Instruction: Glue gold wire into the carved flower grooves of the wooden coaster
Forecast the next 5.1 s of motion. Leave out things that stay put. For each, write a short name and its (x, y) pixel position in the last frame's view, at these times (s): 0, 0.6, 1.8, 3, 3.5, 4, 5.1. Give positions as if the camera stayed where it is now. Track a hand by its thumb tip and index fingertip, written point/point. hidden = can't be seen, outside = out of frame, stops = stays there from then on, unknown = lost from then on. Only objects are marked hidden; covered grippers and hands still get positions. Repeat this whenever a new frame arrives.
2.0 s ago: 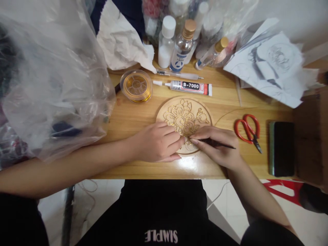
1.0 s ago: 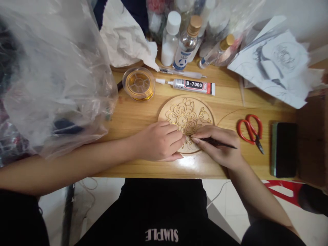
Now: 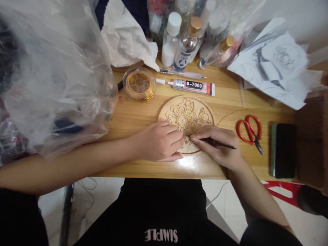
black tweezers: (213, 141) (219, 139) (217, 140) (216, 140) (263, 127) (278, 120) (262, 113)
left hand: (184, 156)/(181, 140) (184, 155)/(183, 138) (183, 155)/(183, 138) (183, 155)/(179, 141) (184, 154)/(185, 140) (182, 135)/(176, 129) (220, 107)/(209, 110)
right hand: (194, 142)/(194, 142) (199, 140)/(201, 140) (198, 140)/(197, 141) (197, 141)/(197, 141) (237, 122)/(239, 122) (260, 108)/(253, 112) (234, 124)/(227, 110)

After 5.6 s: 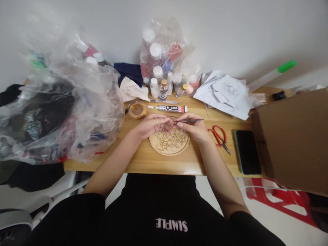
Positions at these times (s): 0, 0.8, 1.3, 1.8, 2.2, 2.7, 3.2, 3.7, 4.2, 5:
black tweezers: (188, 120) (188, 120) (201, 115) (201, 116) (203, 117) (203, 117) (202, 117) (202, 117) (202, 116) (205, 114)
left hand: (171, 121)/(172, 124) (173, 120)/(172, 124) (172, 121)/(165, 121) (173, 124)/(162, 121) (173, 125)/(162, 122) (173, 122)/(164, 118) (168, 115)/(164, 114) (168, 115)/(163, 115) (167, 114)/(163, 115) (166, 111)/(162, 114)
right hand: (177, 126)/(178, 121) (176, 124)/(178, 119) (190, 115)/(192, 114) (190, 116)/(191, 115) (191, 117)/(192, 116) (191, 118)/(192, 118) (190, 117)/(191, 117) (190, 117)/(190, 117) (192, 116)/(192, 117) (194, 112)/(193, 110)

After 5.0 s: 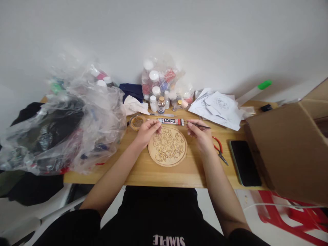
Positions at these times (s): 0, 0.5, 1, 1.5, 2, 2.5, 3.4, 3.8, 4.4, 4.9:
black tweezers: (198, 125) (198, 124) (192, 125) (192, 125) (205, 120) hidden hidden hidden hidden hidden
left hand: (163, 123)/(160, 126) (163, 124)/(160, 125) (162, 124)/(160, 126) (159, 120)/(160, 125) (145, 111)/(156, 112) (121, 76)/(172, 61) unknown
right hand: (188, 124)/(188, 122) (189, 122)/(188, 121) (185, 124)/(183, 125) (185, 124)/(183, 125) (197, 117)/(194, 115) unknown

